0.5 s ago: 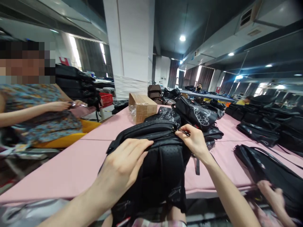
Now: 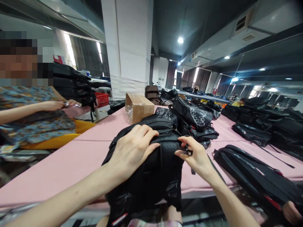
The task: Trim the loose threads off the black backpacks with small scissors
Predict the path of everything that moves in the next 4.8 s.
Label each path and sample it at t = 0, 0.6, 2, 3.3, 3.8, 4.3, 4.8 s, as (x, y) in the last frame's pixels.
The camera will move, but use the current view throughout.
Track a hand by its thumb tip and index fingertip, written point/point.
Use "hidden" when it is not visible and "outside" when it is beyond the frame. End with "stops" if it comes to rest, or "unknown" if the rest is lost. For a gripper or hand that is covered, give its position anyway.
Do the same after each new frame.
black backpack with white scribbles: (147, 173) (150, 176) (135, 175) (141, 200) (132, 201) (133, 188) (142, 190)
small thread scissors: (187, 149) (185, 158) (178, 198) (197, 166) (168, 141) (156, 134) (166, 126)
left hand: (156, 143)/(156, 136) (154, 147)/(162, 142) unknown
right hand: (177, 150)/(178, 141) (179, 152)/(176, 143) (171, 184)/(163, 185) (185, 158)/(176, 158) (158, 153)/(150, 144) (151, 147)/(158, 147) (156, 129)/(162, 132)

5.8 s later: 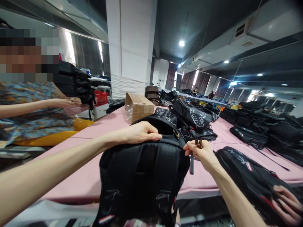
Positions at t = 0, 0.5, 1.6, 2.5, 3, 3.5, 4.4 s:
black backpack with white scribbles: (142, 177) (145, 168) (153, 172) (143, 183) (145, 180) (147, 171) (149, 169)
small thread scissors: (198, 143) (166, 175) (184, 157) (187, 158) (186, 149) (175, 134) (174, 137)
left hand: (162, 137)/(148, 139) (155, 134)/(142, 137) (136, 152)/(142, 161) (156, 165)/(155, 171) (160, 148)/(156, 153) unknown
right hand: (187, 142)/(185, 151) (157, 171)/(160, 178) (173, 159)/(179, 165) (176, 157)/(186, 165) (177, 146)/(185, 146) (169, 133)/(168, 129) (166, 138)/(169, 133)

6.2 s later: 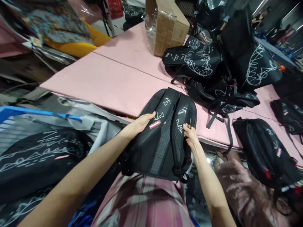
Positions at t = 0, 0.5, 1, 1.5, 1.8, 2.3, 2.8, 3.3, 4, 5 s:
black backpack with white scribbles: (162, 137) (163, 137) (161, 140) (161, 140) (160, 142) (158, 142) (156, 141) (153, 144) (151, 147) (156, 142)
small thread scissors: (190, 124) (188, 129) (171, 127) (173, 125) (169, 116) (163, 110) (161, 110) (156, 115) (149, 123) (167, 113)
left hand: (157, 112)/(163, 119) (159, 125)/(161, 124) (163, 128)/(164, 122) (162, 128)/(164, 122) (151, 119)/(155, 121) (148, 114)/(152, 116) (147, 114)/(149, 118) (150, 115)/(144, 119) (151, 115)/(151, 120) (148, 130)/(154, 122)
right hand: (182, 124)/(187, 128) (183, 129)/(187, 124) (172, 129)/(173, 126) (173, 124)/(172, 124) (172, 119)/(171, 115) (165, 112)/(164, 109) (163, 112)/(161, 109) (160, 115)/(158, 112) (156, 119)/(152, 116) (170, 112)/(169, 111)

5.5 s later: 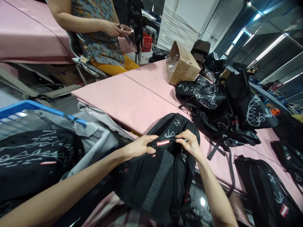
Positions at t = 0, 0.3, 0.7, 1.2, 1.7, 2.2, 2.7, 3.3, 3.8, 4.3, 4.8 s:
small thread scissors: (173, 139) (174, 139) (174, 140) (175, 139) (175, 139) (173, 140) (169, 142) (170, 141) (169, 141) (174, 135) (182, 159)
left hand: (156, 154)/(163, 145) (156, 154)/(162, 147) (156, 153)/(164, 146) (158, 154)/(165, 146) (159, 153)/(165, 146) (158, 154)/(165, 147) (159, 155)/(164, 149) (158, 155)/(163, 150) (158, 156)/(163, 151) (160, 155)/(167, 148) (178, 160)/(184, 147)
right hand: (176, 140)/(175, 139) (176, 140)/(175, 138) (176, 139)/(174, 138) (176, 139)/(175, 138) (178, 140)/(176, 138) (175, 140)/(173, 139) (171, 143)/(170, 140) (173, 142)/(172, 140) (172, 142)/(172, 140) (176, 139)/(175, 137) (183, 161)/(185, 154)

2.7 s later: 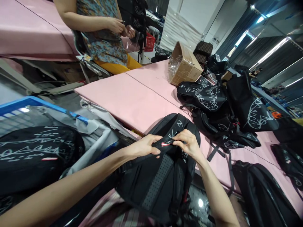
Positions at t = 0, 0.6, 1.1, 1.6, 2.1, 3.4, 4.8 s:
black backpack with white scribbles: (160, 169) (159, 170) (159, 170) (158, 170) (161, 172) (166, 163) (169, 157)
small thread scissors: (170, 141) (172, 141) (170, 141) (175, 135) (183, 159) (213, 208) (211, 156)
left hand: (160, 154)/(165, 149) (159, 155)/(165, 150) (159, 155)/(164, 150) (162, 155)/(168, 148) (179, 160)/(185, 147) (133, 160)/(136, 159) (184, 115)/(184, 113)
right hand: (172, 142)/(171, 140) (174, 142)/(173, 140) (174, 142)/(173, 140) (177, 139)/(176, 137) (184, 161)/(186, 154) (204, 202)/(198, 203) (205, 152)/(203, 148)

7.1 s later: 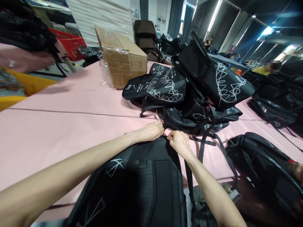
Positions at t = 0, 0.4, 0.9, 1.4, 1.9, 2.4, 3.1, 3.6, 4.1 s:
black backpack with white scribbles: (135, 184) (136, 184) (135, 186) (135, 186) (136, 186) (138, 201) outside outside outside
small thread scissors: (168, 136) (169, 137) (168, 136) (167, 135) (185, 140) (196, 159) (215, 192) (216, 201) (218, 205)
left hand: (163, 132)/(161, 134) (161, 133)/(162, 136) (162, 133)/(160, 135) (163, 133)/(161, 135) (172, 129)/(175, 124) (183, 133)/(169, 131) (178, 137)/(170, 138) (147, 170)/(146, 146) outside
right hand: (170, 137)/(169, 138) (170, 137)/(170, 138) (169, 137)/(169, 138) (169, 137)/(169, 138) (180, 143)/(183, 130) unknown

